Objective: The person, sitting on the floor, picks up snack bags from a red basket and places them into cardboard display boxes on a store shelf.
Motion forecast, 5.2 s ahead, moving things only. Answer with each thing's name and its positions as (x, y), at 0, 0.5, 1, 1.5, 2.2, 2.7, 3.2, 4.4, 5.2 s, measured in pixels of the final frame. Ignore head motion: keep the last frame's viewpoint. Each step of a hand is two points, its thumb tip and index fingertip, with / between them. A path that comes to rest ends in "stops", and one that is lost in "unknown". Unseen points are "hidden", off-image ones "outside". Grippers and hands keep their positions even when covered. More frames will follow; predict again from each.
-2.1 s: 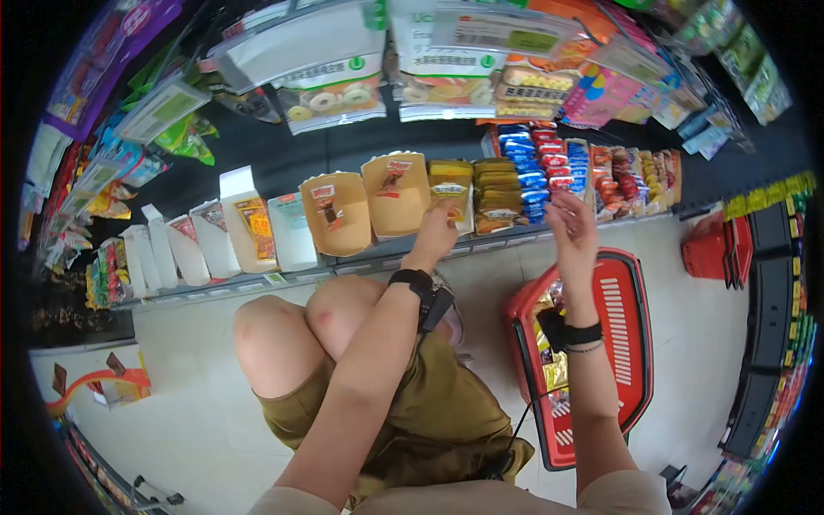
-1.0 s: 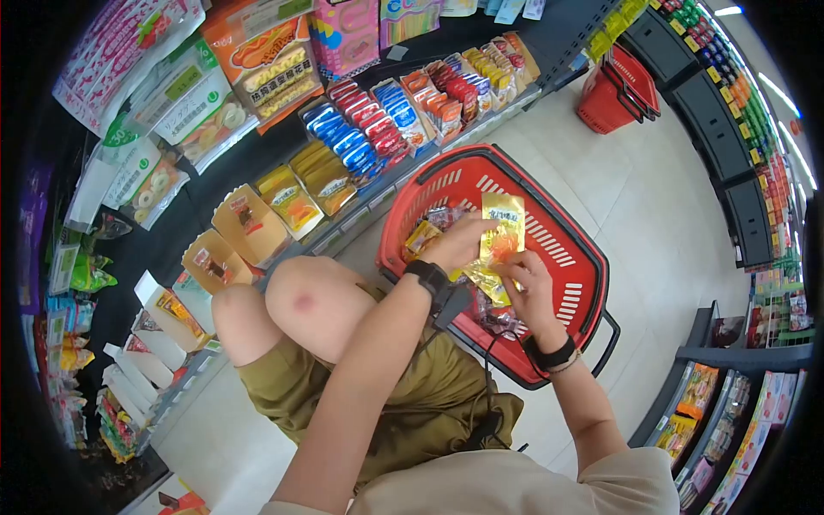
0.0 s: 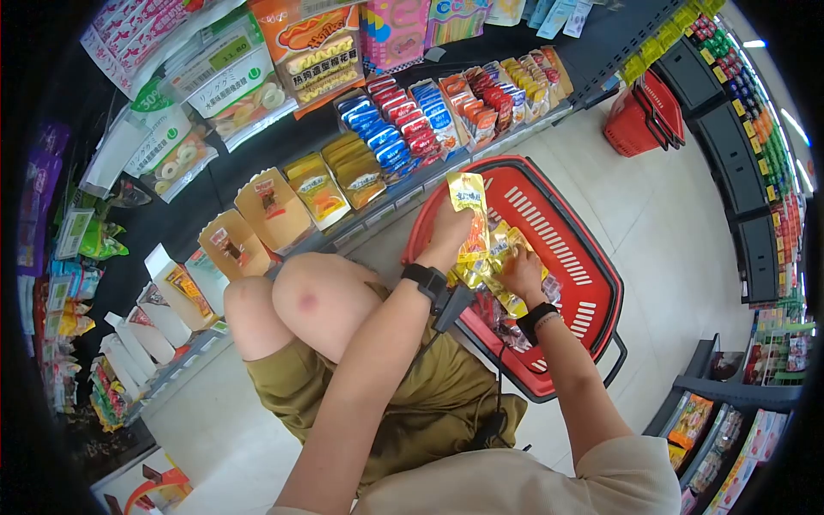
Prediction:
yellow snack bag: (470, 216) (495, 220) (479, 192) (320, 186) (323, 194) (324, 191) hidden hidden hidden
yellow snack bag: (507, 251) (504, 224) (482, 195) (318, 190) (324, 198) (328, 196) (322, 193) stops
yellow snack bag: hidden hidden hidden hidden hidden hidden hidden (518, 264) (471, 215)
yellow snack bag: hidden hidden hidden hidden hidden hidden hidden (520, 295) (506, 257)
left hand: (470, 212)/(470, 198) (504, 210)/(504, 199) (467, 192)/(469, 183) (301, 203)/(292, 201) (299, 202)/(296, 205) (302, 205)/(296, 200) (330, 180)/(324, 170) (501, 264)/(496, 257) (472, 214)/(466, 210)
right hand: (496, 276)/(518, 246) (521, 233)/(524, 219) (476, 222)/(480, 204) (333, 188)/(334, 177) (333, 191)/(330, 181) (338, 193)/(334, 178) (368, 191)/(364, 179) (534, 247)/(538, 236) (520, 267)/(519, 263)

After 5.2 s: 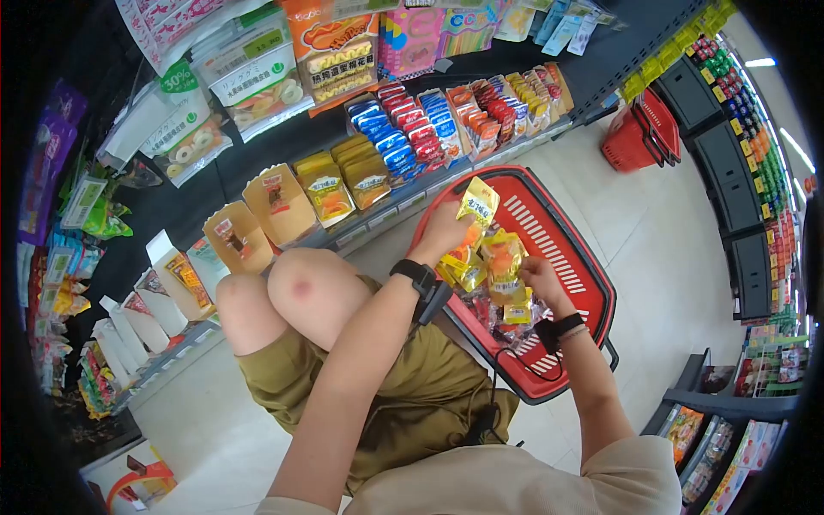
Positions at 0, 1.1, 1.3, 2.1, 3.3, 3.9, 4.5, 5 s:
yellow snack bag: (472, 219) (467, 192) (448, 196) (323, 197) hidden hidden hidden hidden
yellow snack bag: (503, 263) (487, 203) (453, 196) (325, 201) stops
yellow snack bag: hidden hidden hidden hidden hidden (502, 253) (495, 244) (478, 213)
yellow snack bag: hidden hidden hidden hidden hidden (511, 296) (511, 296) (503, 280)
left hand: (474, 218)/(468, 214) (477, 206)/(481, 183) (453, 200)/(448, 175) (315, 207)/(308, 212) (450, 192)/(448, 187) (489, 244)/(487, 235) (495, 263)/(496, 242) (468, 227)/(470, 203)
right hand: (517, 273)/(516, 269) (508, 194)/(501, 192) (472, 186)/(471, 187) (340, 192)/(342, 182) (483, 239)/(480, 232) (516, 271)/(518, 260) (515, 244)/(516, 230) (502, 299)/(512, 274)

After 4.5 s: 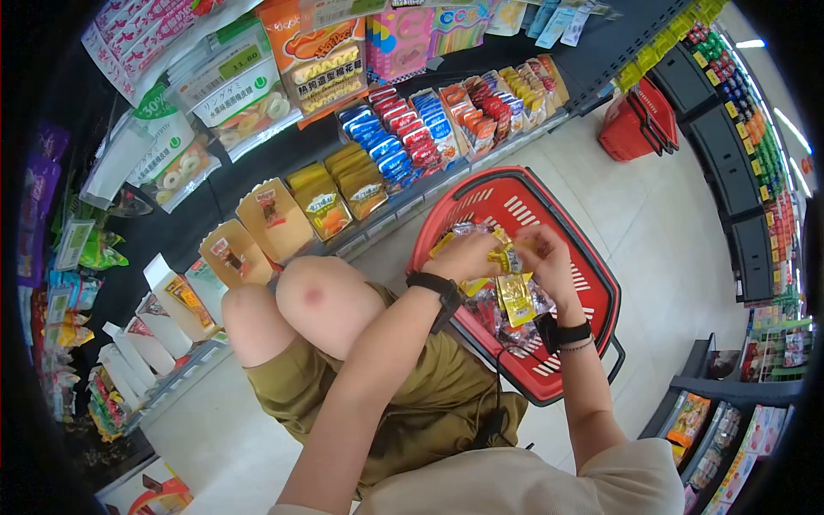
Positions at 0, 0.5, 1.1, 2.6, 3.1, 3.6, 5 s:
yellow snack bag: (498, 251) (479, 219) (483, 264) (327, 207) (319, 212) hidden hidden
yellow snack bag: (515, 299) (506, 283) (492, 277) (327, 212) stops
yellow snack bag: hidden hidden hidden hidden hidden (503, 258) (468, 228)
yellow snack bag: hidden hidden hidden hidden hidden (496, 285) (503, 262)
left hand: (499, 270)/(499, 248) (470, 233)/(470, 208) (494, 250)/(495, 254) (321, 218)/(310, 216) (307, 223)/(294, 218) (400, 195)/(400, 189) (474, 224)/(469, 211)
right hand: (519, 250)/(519, 236) (507, 301)/(515, 276) (516, 267)/(517, 258) (341, 208)/(349, 202) (346, 209)/(344, 200) (502, 220)/(502, 215) (499, 271)/(511, 248)

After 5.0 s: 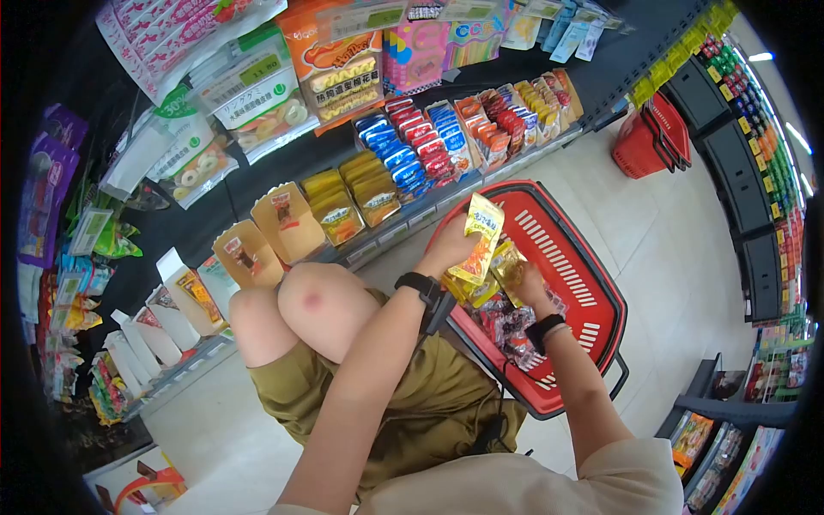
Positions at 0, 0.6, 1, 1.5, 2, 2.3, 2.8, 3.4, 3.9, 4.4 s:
yellow snack bag: (478, 239) (478, 226) (491, 258) (475, 239) (476, 230) (472, 228) (482, 259) (459, 210) (345, 203) (341, 220)
yellow snack bag: (511, 274) (513, 273) (497, 274) (484, 250) (483, 237) (478, 238) (483, 265) (458, 212) (340, 206) (337, 222)
yellow snack bag: hidden hidden hidden (509, 267) (533, 250) (517, 242) (488, 266) (465, 211) (342, 209) (339, 226)
left hand: (483, 236)/(479, 223) (474, 232)/(471, 211) (506, 250)/(504, 245) (483, 245)/(480, 225) (480, 235)/(475, 217) (477, 231)/(474, 213) (487, 236)/(499, 233) (459, 211)/(458, 192) (329, 217)/(313, 210) (330, 228)/(317, 225)
right hand: (507, 283)/(519, 261) (539, 270)/(537, 258) (526, 254)/(538, 238) (516, 288)/(518, 274) (551, 267)/(549, 261) (546, 256)/(542, 248) (505, 231)/(503, 210) (488, 202)/(483, 198) (350, 206)/(355, 185) (349, 216)/(350, 199)

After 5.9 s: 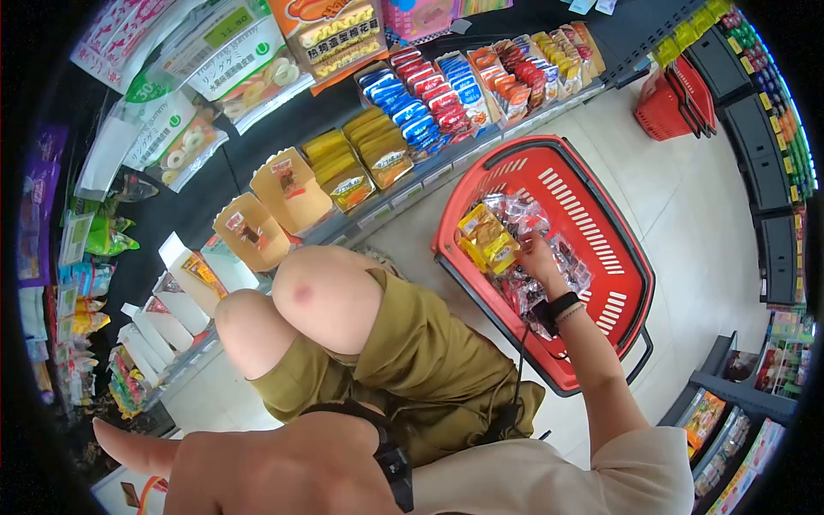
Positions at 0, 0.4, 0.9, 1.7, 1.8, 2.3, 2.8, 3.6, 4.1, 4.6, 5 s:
yellow snack bag: (491, 237) (503, 230) (545, 216) (435, 175) (403, 171) (342, 188) (345, 191) (345, 191) (345, 191) hidden hidden
yellow snack bag: (472, 251) (472, 251) (472, 251) (472, 251) (472, 251) (472, 251) (472, 251) (541, 164) (460, 164) (357, 184) (352, 189)
left hand: (117, 431)/outside (137, 412)/outside (516, 204)/(539, 149) (428, 193)/(425, 175) (394, 191)/(382, 177) (335, 199)/(327, 197) (341, 193)/(330, 187) (501, 170)/(511, 173) (423, 152)/(430, 133) (327, 186)/(324, 180) (324, 199)/(323, 189)
right hand: (515, 250)/(522, 238) (519, 240)/(516, 227) (578, 225)/(562, 205) (468, 184)/(466, 176) (436, 178)/(435, 172) (361, 180)/(360, 169) (491, 198)/(488, 183) (591, 195)/(577, 178) (477, 214)/(474, 199) (374, 193)/(381, 179) (374, 192)/(371, 183)

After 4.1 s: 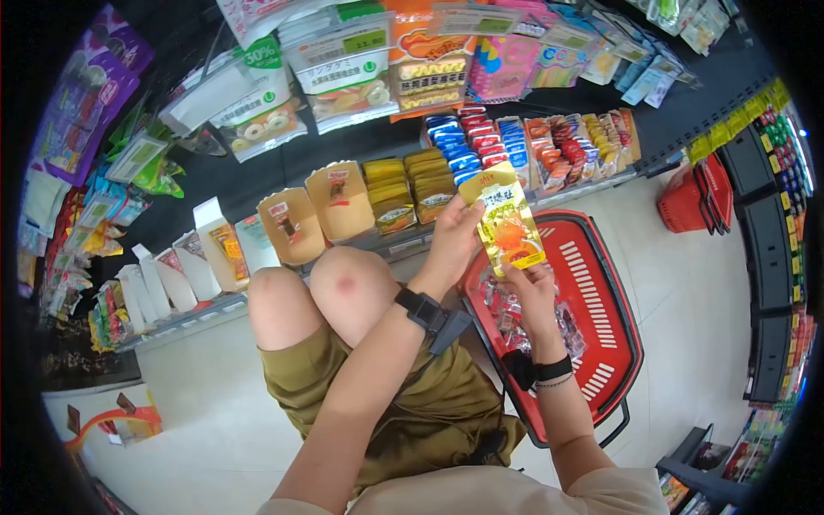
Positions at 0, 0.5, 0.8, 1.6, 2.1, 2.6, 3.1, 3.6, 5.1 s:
yellow snack bag: (503, 220) (407, 212) (397, 216) stops
yellow snack bag: hidden hidden hidden hidden hidden hidden hidden (511, 320) (395, 224)
left hand: (480, 202)/(488, 188) (385, 207)/(384, 200) (375, 216)/(376, 208) (383, 221)/(381, 213) (428, 225)/(424, 218) (450, 248)/(449, 241) (466, 250)/(466, 242) (515, 317)/(521, 307) (379, 228)/(378, 220)
right hand: (508, 266)/(508, 253) (422, 225)/(430, 214) (418, 224)/(416, 215) (434, 231)/(429, 212) (526, 291)/(522, 280) (519, 300)/(519, 287) (501, 329)/(503, 323) (512, 332)/(513, 328) (413, 224)/(413, 216)

